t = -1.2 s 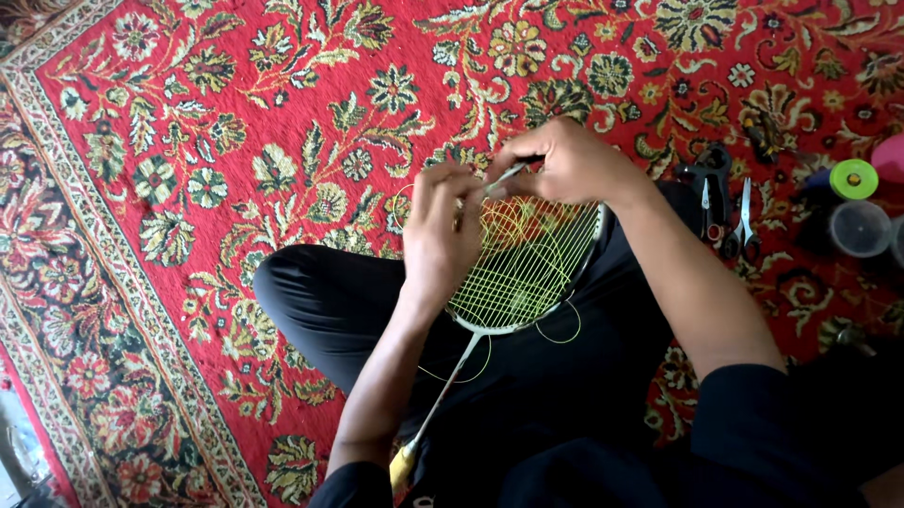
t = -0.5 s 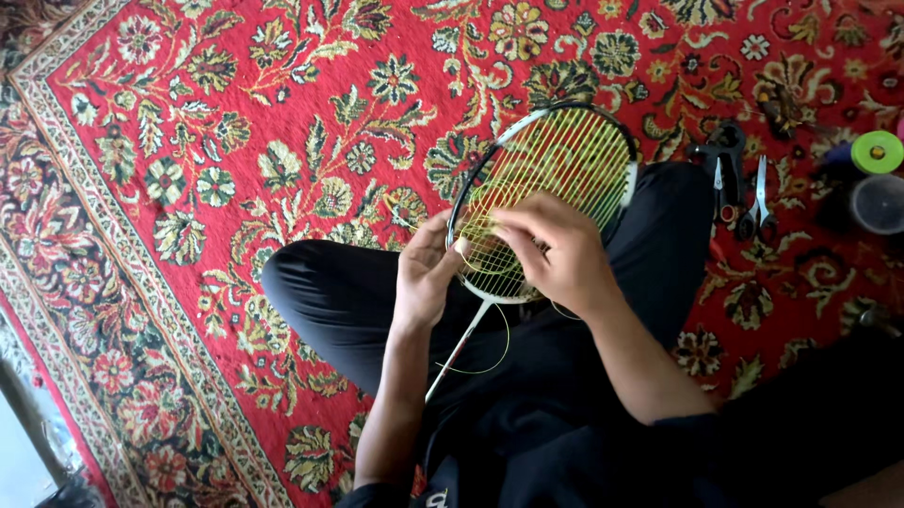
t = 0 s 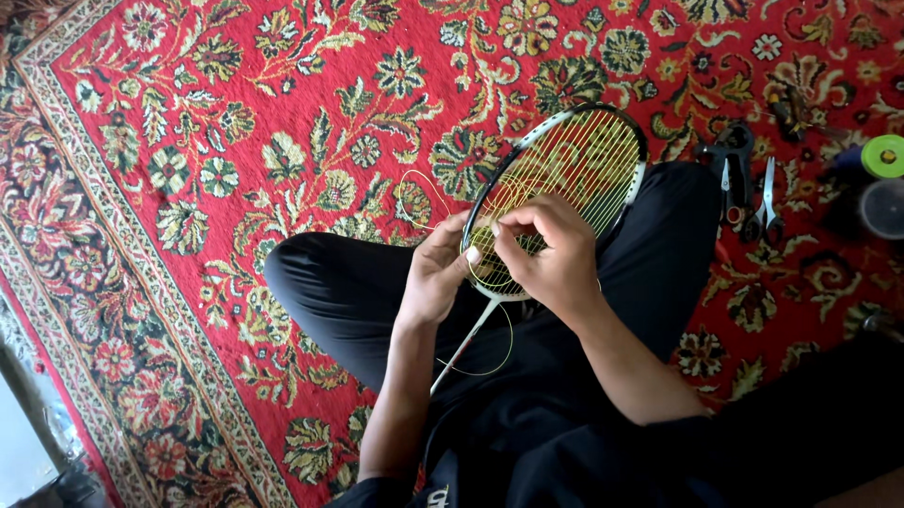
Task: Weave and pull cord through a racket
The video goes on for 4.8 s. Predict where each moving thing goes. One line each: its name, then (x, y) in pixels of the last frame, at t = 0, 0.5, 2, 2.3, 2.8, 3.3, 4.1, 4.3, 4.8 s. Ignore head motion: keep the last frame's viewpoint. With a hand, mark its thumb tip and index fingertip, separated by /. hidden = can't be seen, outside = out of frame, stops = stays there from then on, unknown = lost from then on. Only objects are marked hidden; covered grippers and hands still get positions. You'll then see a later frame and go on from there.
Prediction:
badminton racket: (548, 212) (547, 210) (446, 195) (440, 196) (454, 199) (466, 200) (492, 203) (492, 203) (506, 209)
yellow-green racket cord: (497, 214) (497, 214) (534, 224) (520, 242) (503, 240) (487, 233) (478, 228) stops
left hand: (482, 252)/(474, 211) (482, 255)/(475, 218) (366, 149)/(373, 178) (348, 149)/(368, 177) (363, 150)/(379, 178) (374, 151)/(389, 179) (401, 176)/(418, 172) (403, 177)/(415, 167) (431, 182)/(432, 160)
right hand: (499, 225)/(504, 228) (498, 224)/(496, 228) (727, 192)/(685, 183) (631, 187)/(633, 169) (548, 248)/(550, 245) (545, 259)/(554, 225) (541, 235)/(552, 217) (543, 240)/(553, 200) (547, 236)/(558, 194)

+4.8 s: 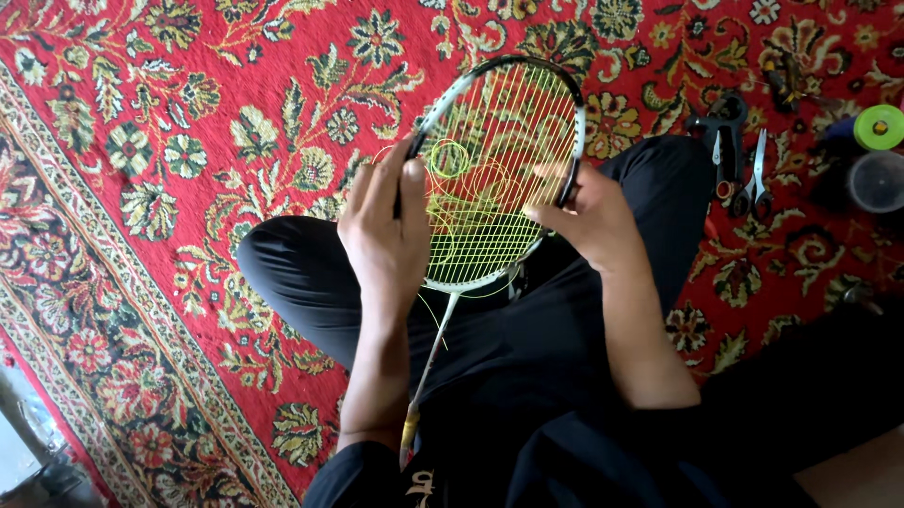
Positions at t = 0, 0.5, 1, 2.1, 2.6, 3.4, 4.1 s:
badminton racket: (490, 189) (494, 206) (504, 209) (511, 214) (521, 212) (525, 214) (522, 236)
yellow-green racket cord: (463, 209) (466, 207) (480, 203) (485, 205) (491, 208) (488, 219) (497, 210)
left hand: (407, 163)/(408, 137) (420, 175)/(413, 147) (432, 180)/(426, 151) (444, 184)/(442, 155) (449, 181)/(447, 152) (470, 185)/(466, 154) (485, 136)/(492, 131)
right hand: (534, 216)/(545, 171) (562, 147)/(574, 75) (556, 145)/(563, 76) (553, 134)/(557, 66) (542, 128)/(534, 71) (526, 133)/(512, 106) (503, 145)/(497, 139)

